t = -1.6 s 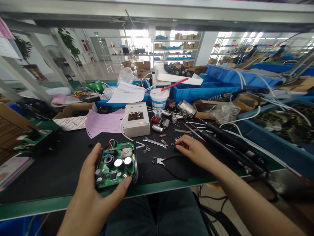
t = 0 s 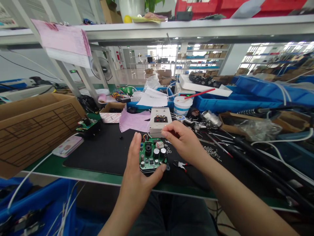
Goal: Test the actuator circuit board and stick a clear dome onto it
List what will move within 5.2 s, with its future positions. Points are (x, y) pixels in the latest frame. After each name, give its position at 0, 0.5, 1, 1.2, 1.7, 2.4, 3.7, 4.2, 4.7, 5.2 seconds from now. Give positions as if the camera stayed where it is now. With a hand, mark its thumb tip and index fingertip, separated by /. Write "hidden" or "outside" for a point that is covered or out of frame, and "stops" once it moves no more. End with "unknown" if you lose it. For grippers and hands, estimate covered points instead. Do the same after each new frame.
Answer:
left hand: (159, 161)/(139, 135) (160, 162)/(139, 135) (160, 164)/(137, 136) (160, 163)/(131, 136) (161, 162)/(135, 135) (160, 163)/(137, 136) (160, 163)/(137, 137) unknown
right hand: (164, 131)/(164, 134) (158, 136)/(157, 139) (165, 138)/(164, 143) (183, 140)/(181, 144) (198, 173)/(195, 176) (189, 176)/(187, 178) (186, 178)/(184, 181) stops

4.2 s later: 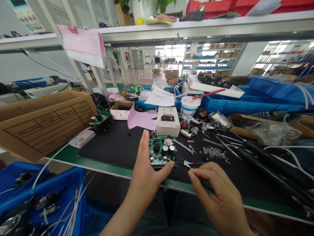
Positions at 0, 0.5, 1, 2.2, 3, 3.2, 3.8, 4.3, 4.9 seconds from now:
right hand: (192, 174)/(191, 177) (192, 174)/(190, 177) (191, 175)/(189, 176) (191, 176)/(188, 172) (186, 179)/(183, 172) (189, 176)/(184, 171) (188, 161)/(190, 177) (186, 156)/(189, 176) (196, 150)/(202, 170)

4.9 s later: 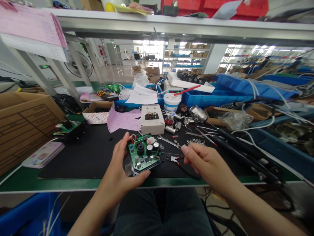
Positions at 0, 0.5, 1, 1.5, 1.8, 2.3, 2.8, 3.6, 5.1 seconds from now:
valve actuator with green circuit board: (144, 153) (141, 151) (142, 149) (141, 148) (141, 149) (139, 148) (144, 138) stops
left hand: (145, 165)/(128, 133) (147, 157)/(122, 137) (148, 159)/(124, 138) (149, 167)/(123, 139) (151, 166)/(123, 142) (135, 160)/(119, 141) (136, 147)/(129, 134) (141, 148)/(131, 132) (139, 147)/(132, 133)
right hand: (181, 147)/(188, 165) (167, 122)/(164, 123) (152, 110)/(153, 107) (164, 130)/(159, 126) (160, 158)/(154, 143) (143, 183)/(155, 142) (153, 135)/(153, 126) stops

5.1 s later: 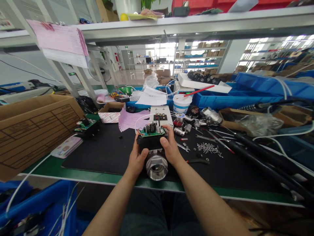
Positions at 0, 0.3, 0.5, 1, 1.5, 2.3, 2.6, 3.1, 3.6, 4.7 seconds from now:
left hand: (146, 147)/(140, 132) (146, 147)/(140, 132) (146, 147)/(140, 132) (147, 147)/(141, 132) (147, 147)/(141, 133) (146, 147)/(140, 133) (146, 147)/(140, 133) (147, 147)/(141, 133) (146, 147)/(140, 133) (146, 151)/(141, 140)
right hand: (161, 137)/(162, 127) (160, 137)/(162, 127) (160, 137)/(162, 127) (160, 137)/(162, 126) (160, 137)/(162, 127) (160, 137)/(162, 127) (160, 137)/(161, 127) (160, 137)/(162, 127) (160, 138)/(162, 127) (158, 147)/(160, 129)

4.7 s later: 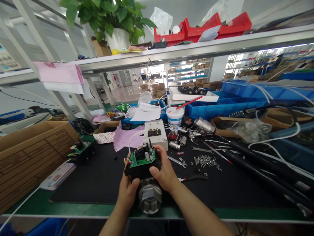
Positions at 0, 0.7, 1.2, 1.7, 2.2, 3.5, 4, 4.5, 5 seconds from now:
valve actuator with green circuit board: (142, 163) (140, 164) (139, 167) (139, 167) (139, 166) (141, 165) (144, 162) (143, 173) (138, 175)
left hand: (138, 172)/(135, 160) (137, 173)/(137, 165) (137, 176)/(135, 163) (136, 175)/(133, 158) (136, 175)/(132, 158) (138, 177)/(136, 164) (140, 175)/(132, 153) (138, 191)/(132, 159) (130, 187)/(129, 166)
right hand: (148, 168)/(153, 147) (146, 172)/(152, 148) (141, 182)/(150, 151) (141, 181)/(150, 151) (141, 181)/(151, 151) (147, 179)/(152, 151) (150, 170)/(154, 148) (147, 193)/(156, 157) (136, 194)/(149, 158)

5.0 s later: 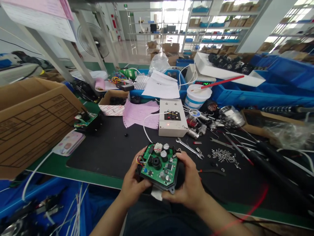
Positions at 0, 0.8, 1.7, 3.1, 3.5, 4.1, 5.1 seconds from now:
valve actuator with green circuit board: (159, 168) (148, 157) (172, 172) (169, 171) stops
small black cap: (126, 134) (126, 134) (126, 134) (198, 133) hidden hidden (179, 151)
left hand: (151, 179)/(145, 151) (138, 168)/(138, 150) (172, 206)/(156, 150) (168, 182)/(156, 150) (169, 193)/(156, 152) (171, 193)/(156, 153) (167, 189)/(154, 151)
right hand: (158, 189)/(175, 155) (144, 169)/(157, 145) (189, 137)/(181, 132) (204, 130)/(203, 130) (186, 145)/(191, 141) (190, 153)/(179, 150) (202, 144)/(193, 134)

